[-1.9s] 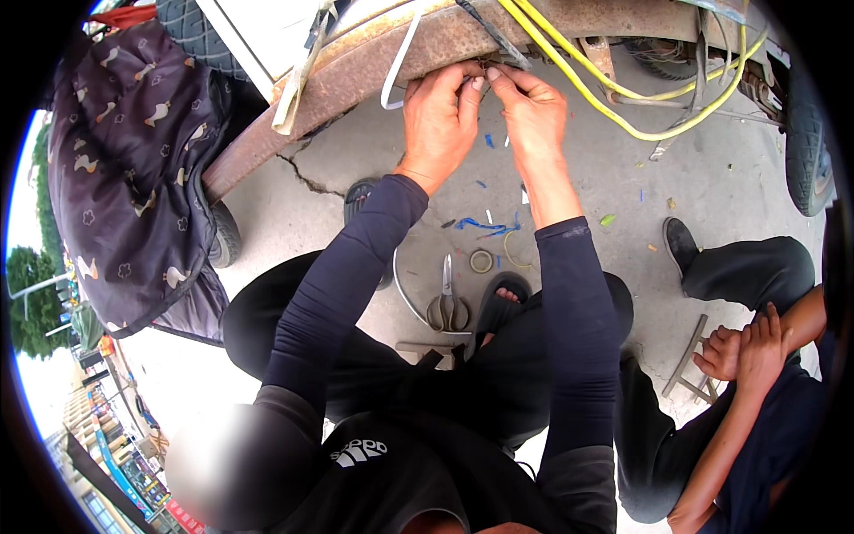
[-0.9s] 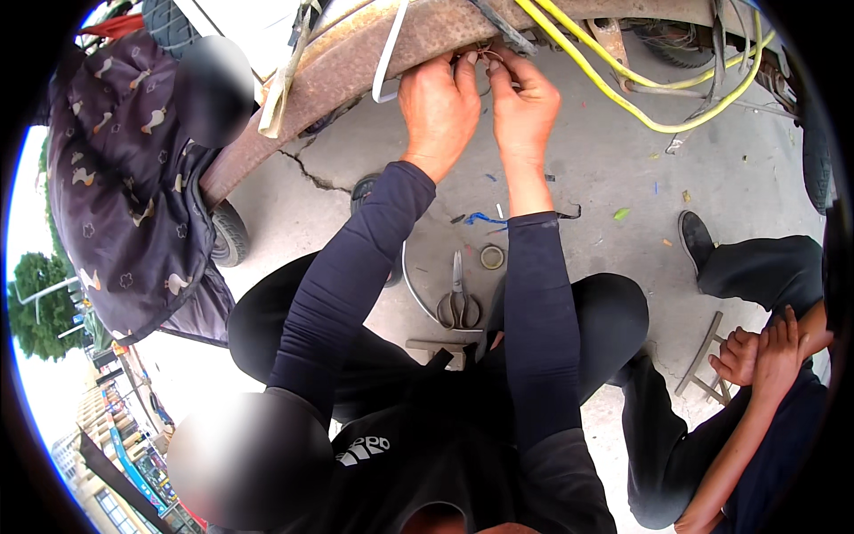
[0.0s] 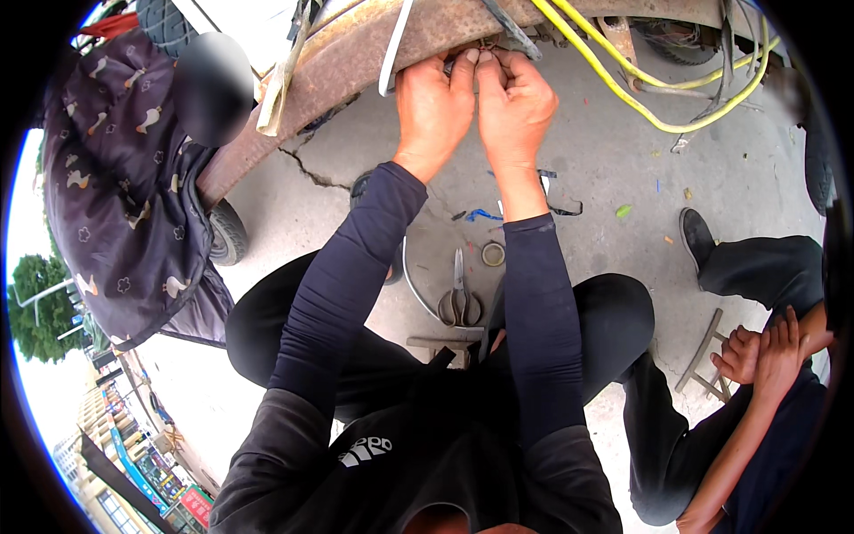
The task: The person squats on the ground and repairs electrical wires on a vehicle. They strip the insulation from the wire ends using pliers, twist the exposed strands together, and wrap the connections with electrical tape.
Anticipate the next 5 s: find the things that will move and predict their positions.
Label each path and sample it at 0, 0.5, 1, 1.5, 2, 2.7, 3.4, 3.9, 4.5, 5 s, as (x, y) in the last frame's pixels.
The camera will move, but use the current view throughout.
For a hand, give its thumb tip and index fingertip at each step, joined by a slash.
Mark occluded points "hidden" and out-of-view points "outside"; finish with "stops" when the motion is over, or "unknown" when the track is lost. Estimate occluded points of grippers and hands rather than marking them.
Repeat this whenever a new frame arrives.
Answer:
right hand: (487, 58)/(486, 59) (498, 72)/(489, 67) (479, 64)/(488, 60) (481, 90)/(498, 76) (480, 65)/(493, 66) (481, 70)/(496, 66) (482, 69)/(493, 64) (480, 57)/(476, 61) (486, 78)/(491, 45) (470, 68)/(482, 55)

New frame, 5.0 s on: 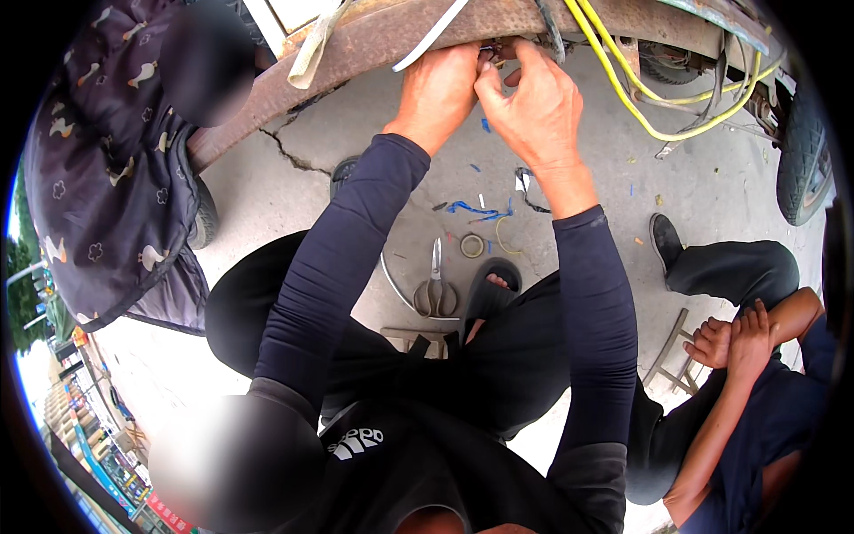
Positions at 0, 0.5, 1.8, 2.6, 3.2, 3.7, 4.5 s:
left hand: (485, 59)/(482, 45) (484, 56)/(486, 41) (474, 50)/(471, 52) (466, 49)/(460, 55) (474, 47)/(472, 44) (471, 50)/(467, 52) (474, 55)/(472, 48)
right hand: (488, 60)/(500, 51) (510, 51)/(514, 42) (506, 35)/(492, 41) (505, 42)/(505, 38) (502, 54)/(505, 42) (492, 40)/(484, 50) (492, 40)/(484, 54)

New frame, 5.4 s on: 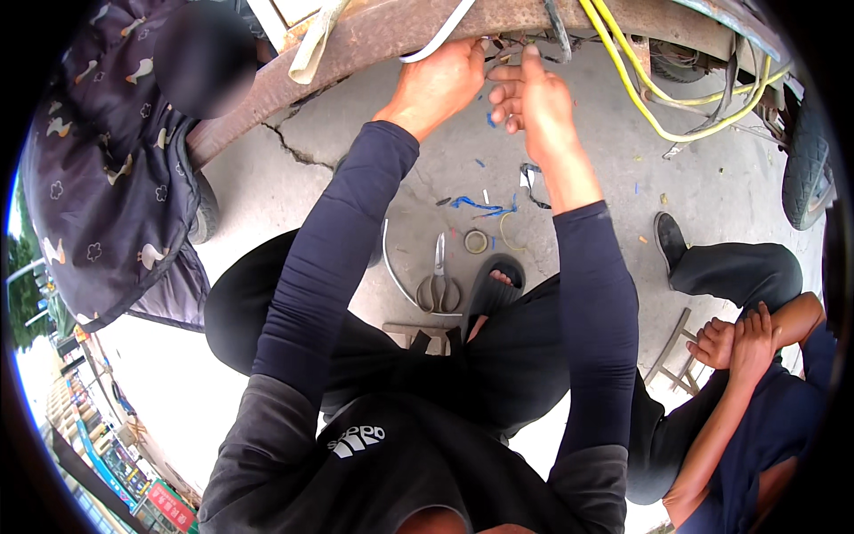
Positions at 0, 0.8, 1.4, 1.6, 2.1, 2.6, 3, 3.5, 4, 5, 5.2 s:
left hand: (482, 48)/(485, 39) (490, 53)/(494, 40) (485, 51)/(493, 39) (484, 51)/(491, 43) (480, 54)/(483, 44) (475, 49)/(485, 37) (477, 53)/(484, 53) (483, 51)/(484, 42) (478, 48)/(486, 35) (477, 51)/(484, 47) (482, 47)/(478, 55)
right hand: (512, 53)/(502, 66) (514, 54)/(521, 47) (503, 54)/(513, 42) (505, 50)/(513, 48) (510, 41)/(499, 48) (505, 51)/(515, 45) (502, 46)/(511, 41) (512, 38)/(499, 41) (506, 51)/(519, 50) (508, 52)/(493, 56) (508, 58)/(521, 48)

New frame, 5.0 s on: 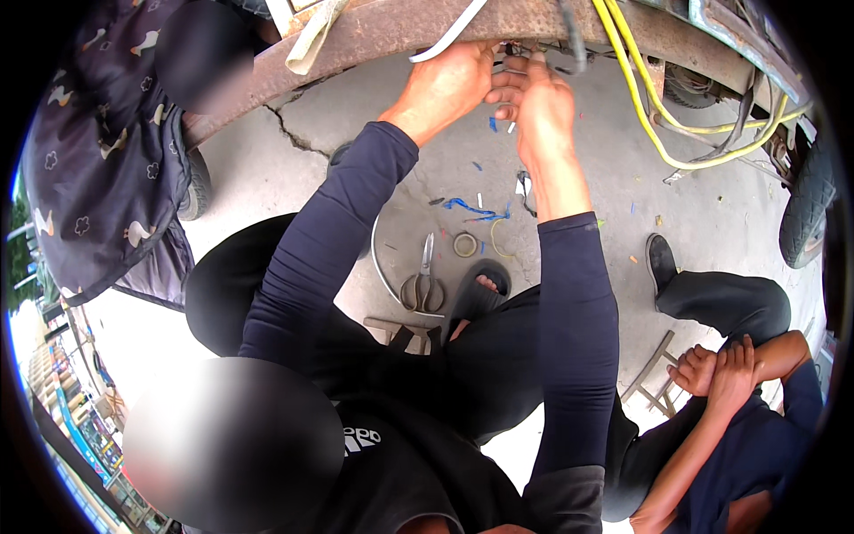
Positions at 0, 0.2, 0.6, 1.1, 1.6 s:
left hand: (489, 53)/(497, 50) (495, 50)/(489, 57) (500, 52)/(492, 57) (494, 45)/(495, 50) (502, 69)/(490, 68)
right hand: (520, 57)/(505, 59) (519, 64)/(535, 55) (521, 47)/(528, 44) (522, 33)/(516, 39) (513, 25)/(503, 25)

